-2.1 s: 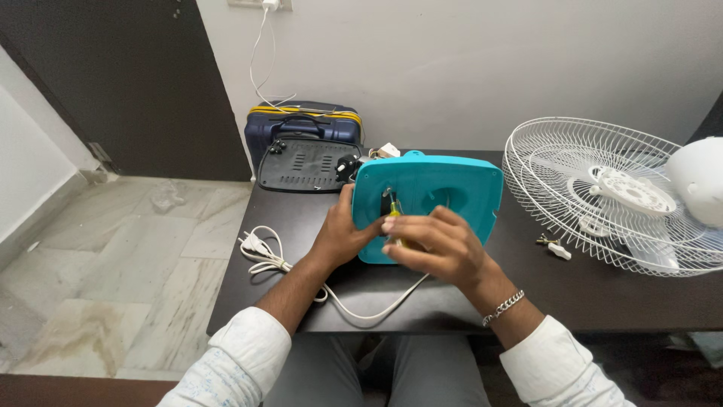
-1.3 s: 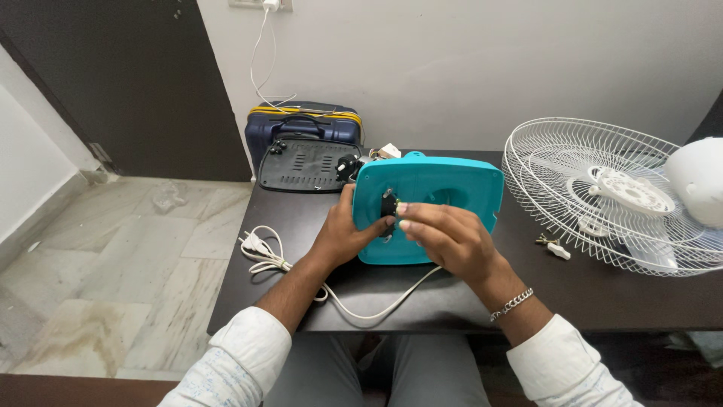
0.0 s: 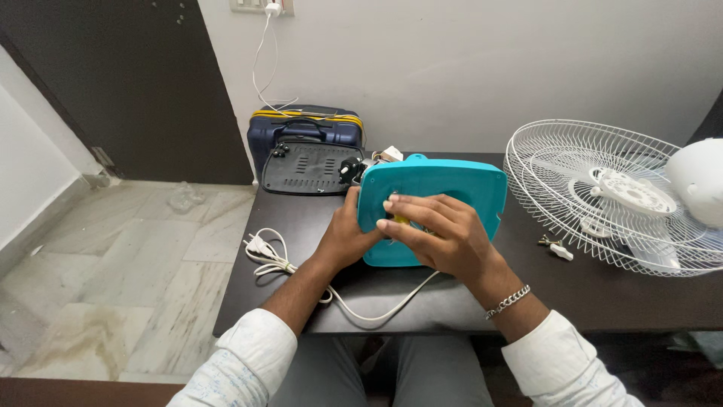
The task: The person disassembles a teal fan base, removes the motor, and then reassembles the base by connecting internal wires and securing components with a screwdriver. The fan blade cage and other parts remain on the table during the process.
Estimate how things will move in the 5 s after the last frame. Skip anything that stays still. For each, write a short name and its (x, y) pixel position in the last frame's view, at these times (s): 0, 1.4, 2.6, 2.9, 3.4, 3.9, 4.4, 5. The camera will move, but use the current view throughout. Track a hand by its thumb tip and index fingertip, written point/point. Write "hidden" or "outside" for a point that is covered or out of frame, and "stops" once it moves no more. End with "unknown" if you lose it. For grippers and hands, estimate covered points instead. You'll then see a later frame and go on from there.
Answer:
yellow-handled screwdriver: (400, 217) (409, 216) (398, 211) (410, 215) (466, 223) (445, 240) (449, 246) (446, 246)
left hand: (392, 225)/(371, 194) (394, 223)/(373, 193) (392, 224)/(372, 195) (394, 224)/(372, 193) (395, 229)/(374, 191) (343, 188)/(348, 171) (315, 187)/(312, 180) (321, 197)/(313, 190)
right hand: (389, 233)/(380, 226) (396, 232)/(393, 223) (393, 233)/(390, 224) (401, 229)/(412, 211) (451, 222)/(459, 212) (438, 243)/(445, 235) (436, 249)/(449, 243) (436, 248)/(448, 241)

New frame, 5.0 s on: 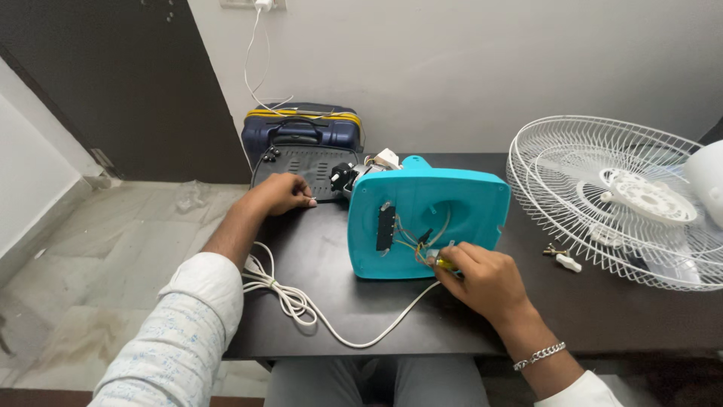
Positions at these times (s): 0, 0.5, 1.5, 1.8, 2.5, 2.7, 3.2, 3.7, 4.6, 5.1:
yellow-handled screwdriver: (444, 263) (445, 264) (421, 281) (414, 283) (423, 280) (427, 280) (413, 290) (408, 269) stops
small metal screw: (312, 200) (313, 196) (392, 265) (384, 259) (397, 269) (398, 272) (393, 280) (391, 256) (388, 254) hidden
left hand: (313, 205)/(305, 198) (313, 199)/(305, 195) (388, 269)/(388, 259) (384, 262)/(377, 248) (392, 276)/(392, 265) (392, 278)/(393, 269) (388, 287)/(386, 278) (378, 249)/(367, 203) (382, 256)/(373, 225) (383, 260)/(373, 228)
right hand: (434, 265)/(447, 258) (434, 267)/(446, 256) (403, 281)/(403, 264) (407, 285)/(403, 264) (413, 280)/(409, 257) (411, 280)/(403, 263) (405, 293)/(398, 275) (404, 273)/(396, 258) (395, 261)/(394, 255) (397, 265)/(395, 253)

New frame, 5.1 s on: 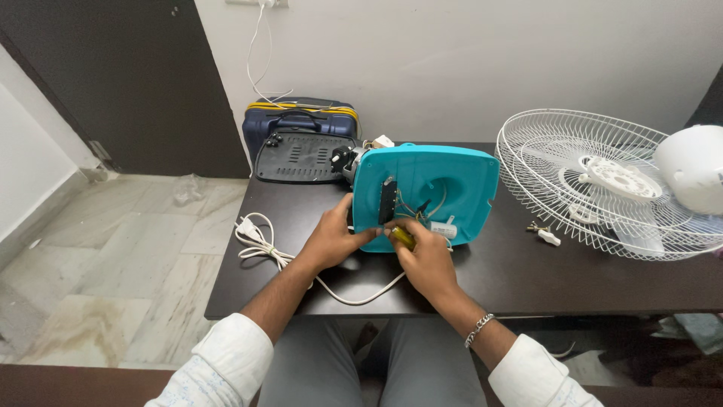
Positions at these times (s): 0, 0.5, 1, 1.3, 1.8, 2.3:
yellow-handled screwdriver: (401, 235) (404, 238) (389, 248) (388, 241) (390, 244) (390, 247)

